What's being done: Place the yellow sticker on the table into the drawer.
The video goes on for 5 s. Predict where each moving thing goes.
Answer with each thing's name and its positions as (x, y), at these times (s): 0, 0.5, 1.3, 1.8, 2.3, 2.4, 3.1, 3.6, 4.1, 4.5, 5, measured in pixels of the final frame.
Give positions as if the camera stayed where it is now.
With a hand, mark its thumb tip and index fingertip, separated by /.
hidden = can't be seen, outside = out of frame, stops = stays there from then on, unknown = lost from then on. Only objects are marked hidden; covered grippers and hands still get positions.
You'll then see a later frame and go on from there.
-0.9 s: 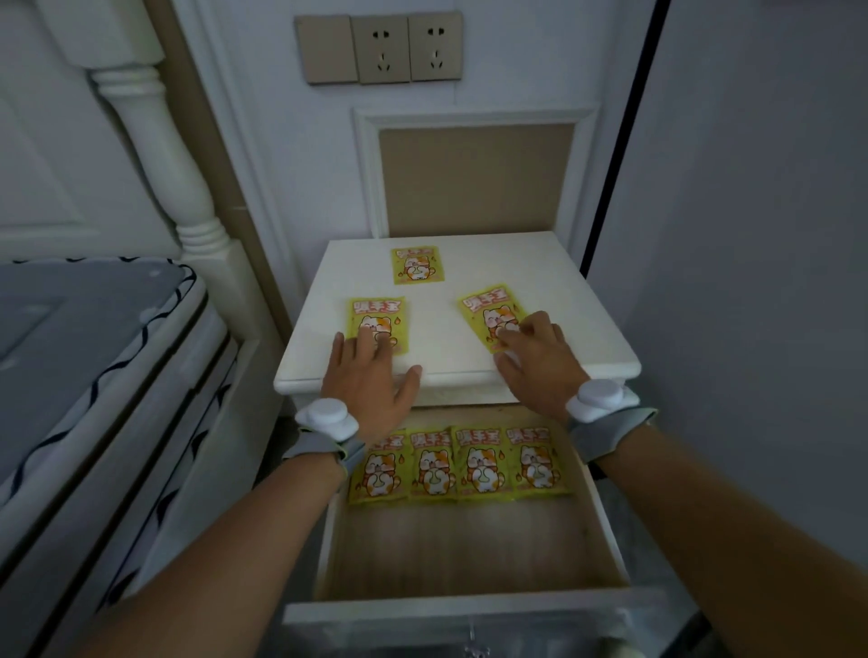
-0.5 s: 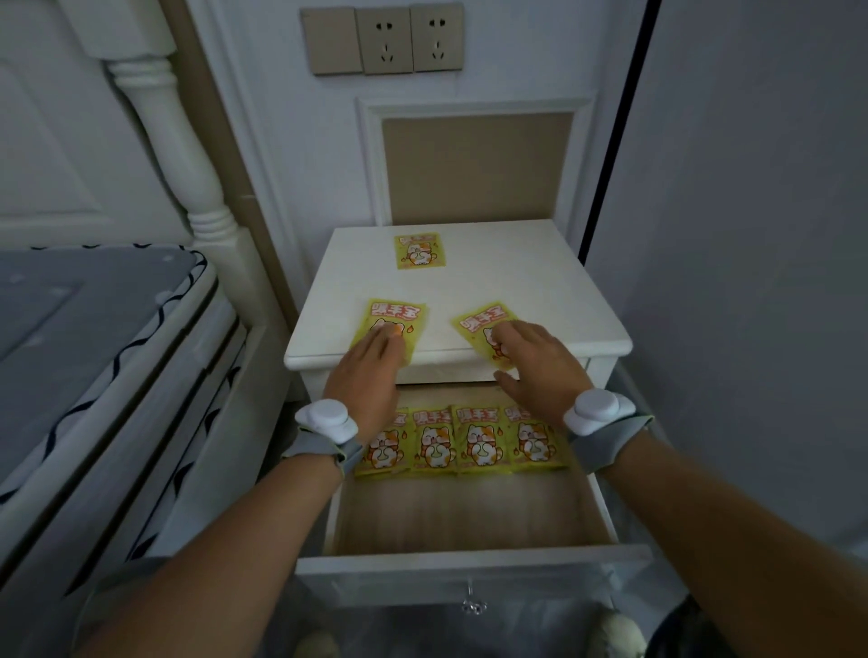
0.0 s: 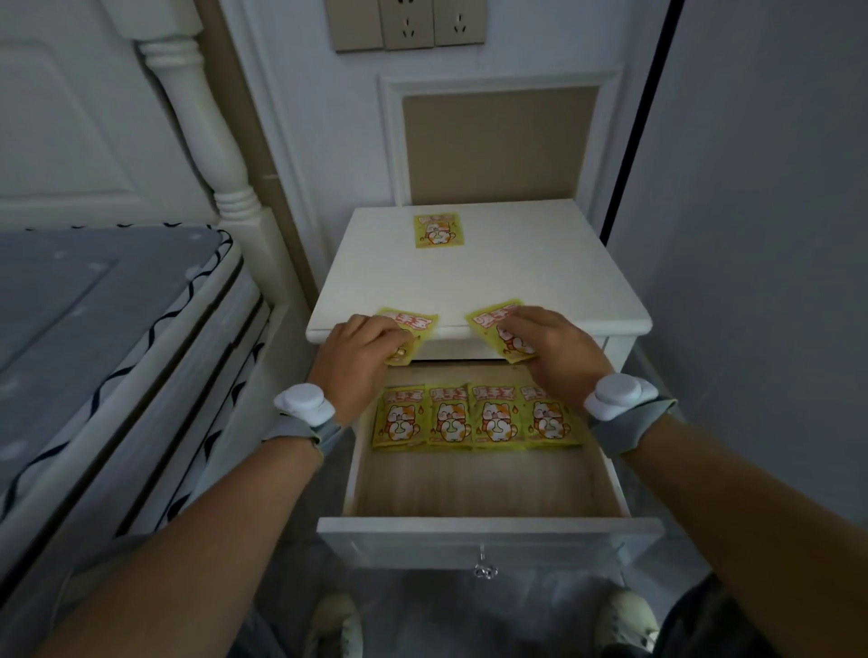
yellow sticker packet: (404, 335) (417, 414) (438, 411) stops
yellow sticker packet: (503, 330) (518, 363) (538, 410) (513, 409) (506, 401) stops
yellow sticker packet: (438, 229) (438, 229) (438, 229) (438, 229) (438, 229) (438, 229) (438, 229) (430, 227) (432, 262) (449, 313) (467, 416)
left hand: (373, 366)/(405, 339) (404, 426)/(431, 407) (440, 443)/(442, 422) (446, 450)/(447, 413) (443, 420)/(437, 405) (437, 400)/(432, 386) (399, 322)/(360, 276) (407, 326)/(362, 276) (407, 327)/(362, 278) (410, 326)/(361, 283) (411, 329)/(366, 286)
right hand: (538, 357)/(505, 323) (513, 392)/(493, 375) (532, 436)/(511, 420) (508, 446)/(510, 404) (502, 431)/(499, 395) (494, 426)/(488, 394) (423, 314)/(424, 289) (403, 253)/(428, 222) (412, 291)/(435, 272) (473, 357)/(455, 320) (487, 411)/(462, 408)

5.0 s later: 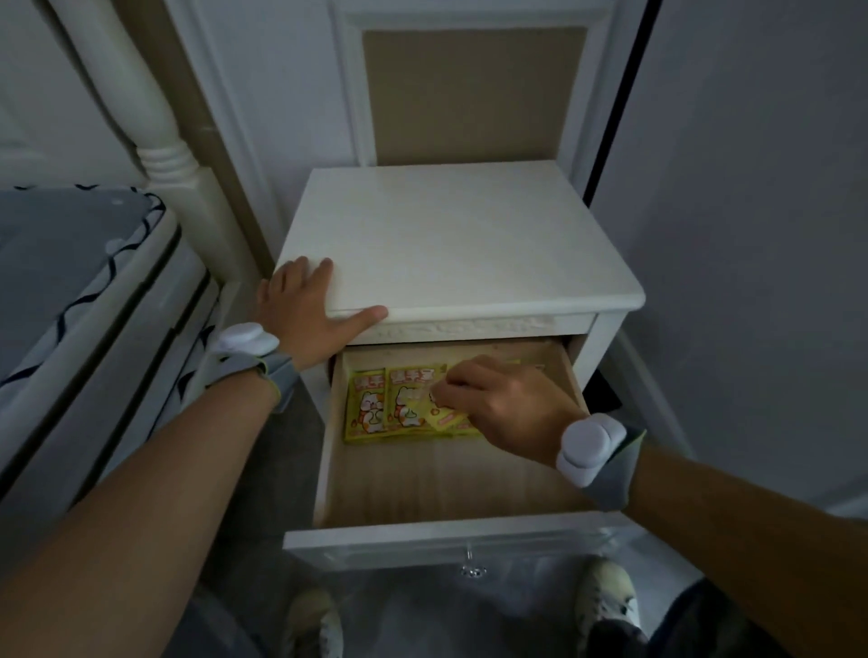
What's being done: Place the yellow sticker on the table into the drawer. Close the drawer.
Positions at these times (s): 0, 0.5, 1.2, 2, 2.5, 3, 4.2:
white wooden drawer: (458, 459) (458, 459) (458, 459) (454, 452) (453, 433) (454, 392) (436, 374)
right hand: (472, 399)/(444, 396) (477, 415)/(455, 406) (438, 422)/(447, 396) (429, 555)/(425, 529) (432, 519)/(420, 501) (429, 441)/(406, 408) (416, 394)/(404, 349)

